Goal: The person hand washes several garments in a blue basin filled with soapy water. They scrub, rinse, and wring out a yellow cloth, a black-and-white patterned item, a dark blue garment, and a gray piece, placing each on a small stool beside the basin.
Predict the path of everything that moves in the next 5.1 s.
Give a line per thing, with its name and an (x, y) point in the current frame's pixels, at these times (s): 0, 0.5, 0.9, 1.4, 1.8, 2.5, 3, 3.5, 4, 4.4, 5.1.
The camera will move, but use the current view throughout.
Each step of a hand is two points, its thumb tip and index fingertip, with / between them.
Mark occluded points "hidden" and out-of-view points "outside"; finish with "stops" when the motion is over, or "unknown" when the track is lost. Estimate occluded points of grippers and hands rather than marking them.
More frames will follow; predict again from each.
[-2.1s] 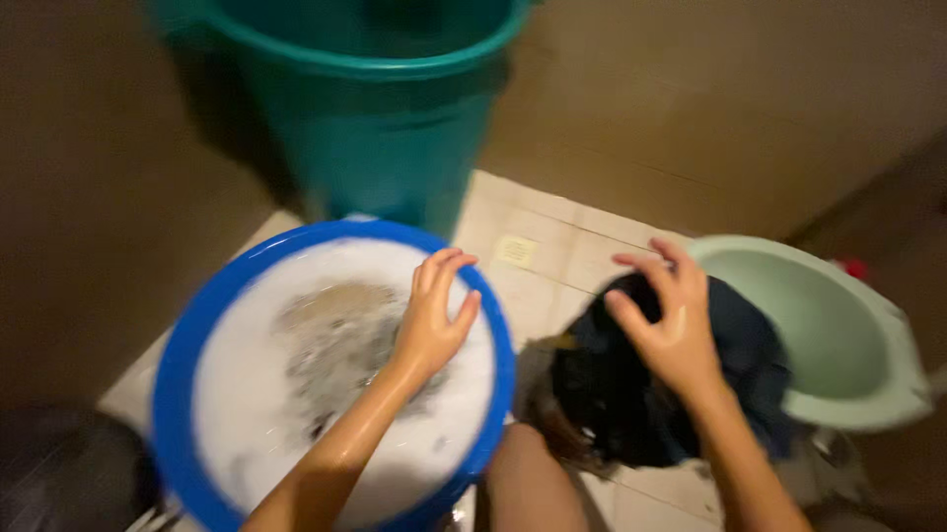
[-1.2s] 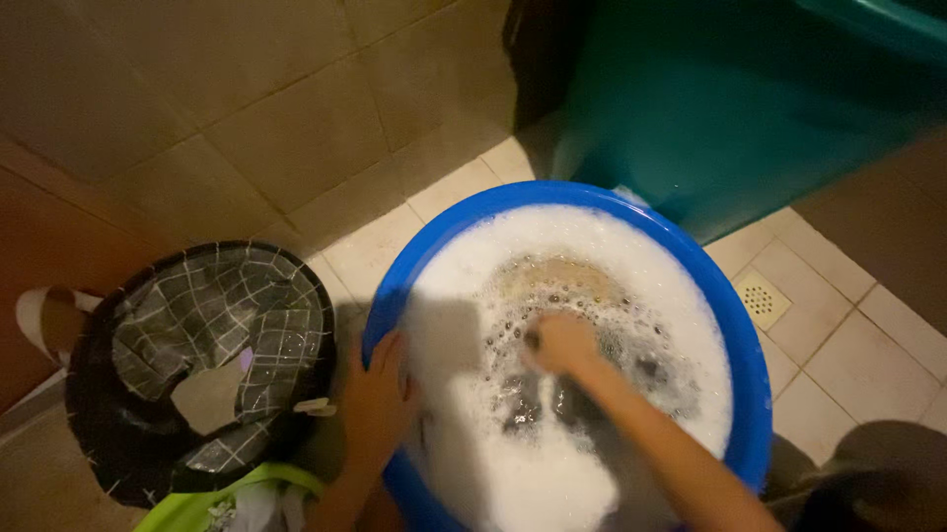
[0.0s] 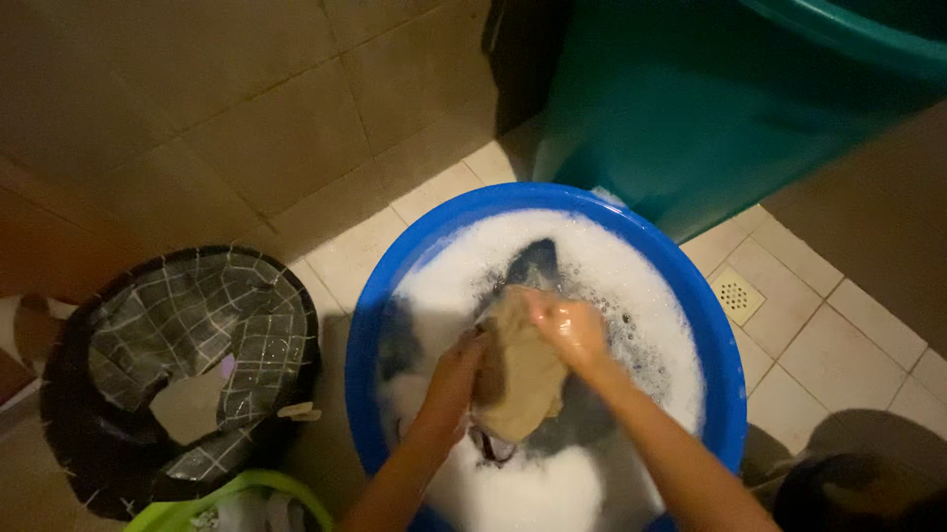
tan cloth garment: (518, 366) (547, 335) (574, 362) (588, 307) (571, 296) (607, 315) (633, 363) (570, 301) (558, 338) (605, 334) (556, 344)
left hand: (490, 355)/(490, 348) (462, 329)/(458, 309) (518, 330)/(508, 312) (518, 263)/(516, 257) (604, 385)/(576, 328) (624, 329)/(587, 314) (558, 302)/(538, 297) (552, 330)/(540, 277) (507, 298)/(489, 303) (532, 292)/(519, 293) (536, 356)/(528, 342)
right hand: (531, 305)/(544, 323) (597, 347)/(630, 336) (625, 363)/(618, 360) (637, 357)/(639, 321) (609, 340)/(613, 345) (603, 342)/(619, 305) (720, 361)/(698, 330) (569, 332)/(602, 292) (603, 314)/(617, 298) (694, 302)/(711, 261) (606, 350)/(609, 343)

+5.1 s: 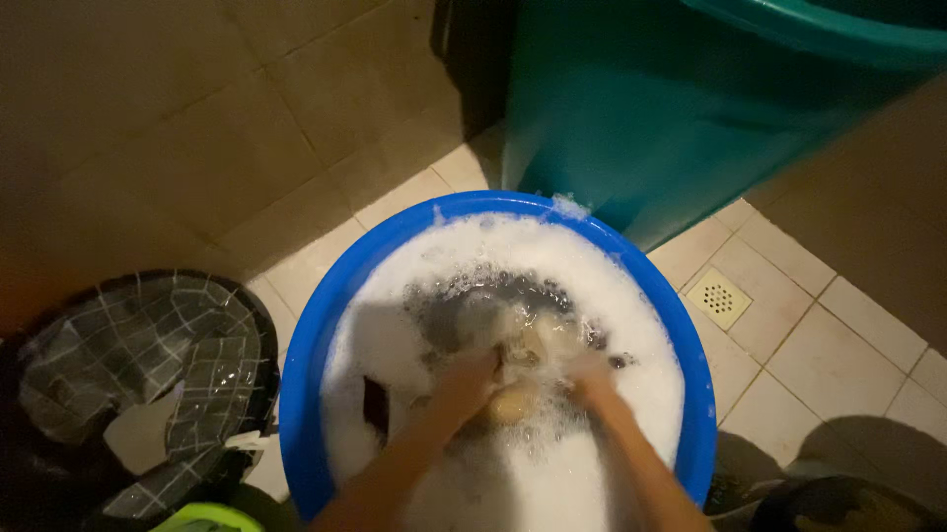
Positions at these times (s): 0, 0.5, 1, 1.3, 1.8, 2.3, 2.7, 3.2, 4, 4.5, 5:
tan cloth garment: (521, 369) (597, 289) (527, 329) (519, 347) (678, 243) (596, 327) (607, 411) (526, 403) (491, 409) (650, 360) outside
left hand: (506, 378)/(498, 363) (564, 295)/(547, 273) (510, 379)/(516, 364) (487, 404)/(462, 351) (564, 325)/(475, 237) (574, 276)/(594, 261) (562, 396)/(583, 363) (524, 369)/(514, 345) (528, 411)/(518, 387) (622, 324)/(637, 313) outside
right hand: (582, 367)/(586, 359) (612, 337)/(646, 214) (529, 359)/(533, 326) (556, 334)/(559, 326) (792, 254)/(790, 188) (608, 398)/(555, 396) (646, 374)/(623, 354) (493, 496)/(530, 407) (423, 518)/(421, 501) (769, 442)/(766, 376) outside

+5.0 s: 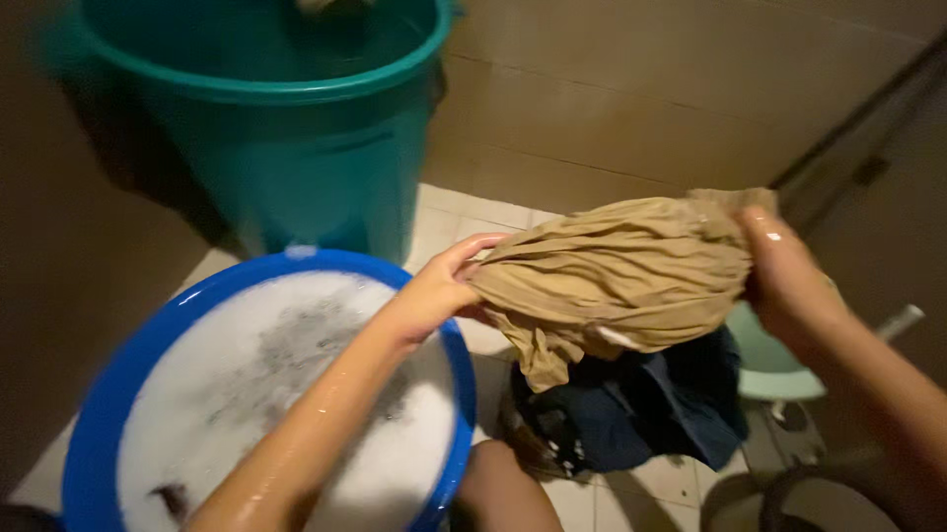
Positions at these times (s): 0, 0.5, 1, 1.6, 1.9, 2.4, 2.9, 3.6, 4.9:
tan cloth garment: (614, 278) (668, 365) (669, 361) (626, 386) hidden hidden hidden hidden hidden
small white and pink sock: hidden hidden hidden hidden hidden hidden (281, 425) (337, 393) (318, 398)
left hand: (492, 294)/(509, 245) (608, 416)/(637, 354) (616, 427)/(631, 360) (246, 475)/(218, 451) outside/(135, 502) outside/(119, 515) (257, 417)/(274, 403) (310, 415)/(309, 410) (234, 453)/(225, 442)
right hand: (743, 213)/(703, 219) (700, 299)/(713, 281) (688, 301)/(698, 277) (342, 432)/(332, 395) (284, 465)/(275, 427) (389, 386)/(388, 368) (277, 445)/(284, 436) (346, 384)/(358, 373) (291, 359)/(301, 362)

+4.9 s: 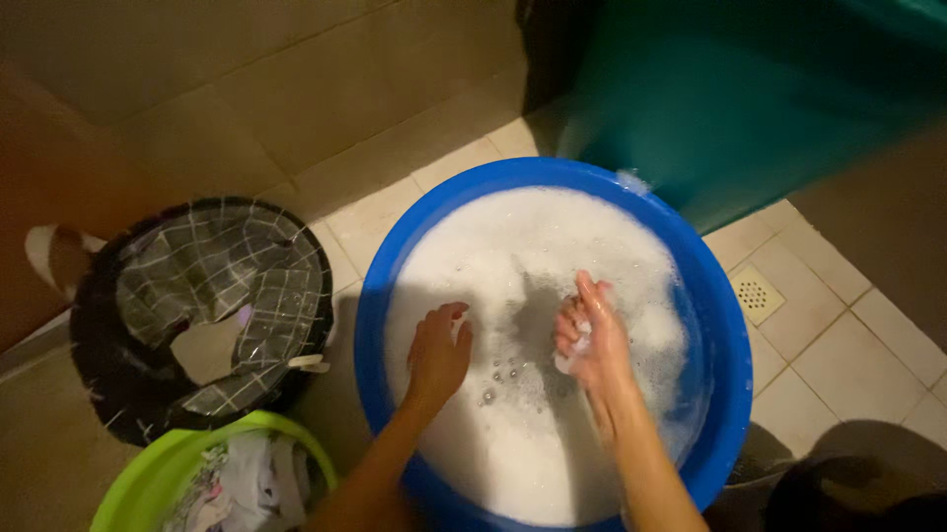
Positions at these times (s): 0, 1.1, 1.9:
small white and pink sock: (574, 343) (181, 431) outside
left hand: (469, 323)/(466, 307) (170, 409)/(180, 387) (460, 373)/(459, 326)
right hand: (577, 288)/(580, 295) (416, 274)/(406, 284) (618, 393)/(612, 358)

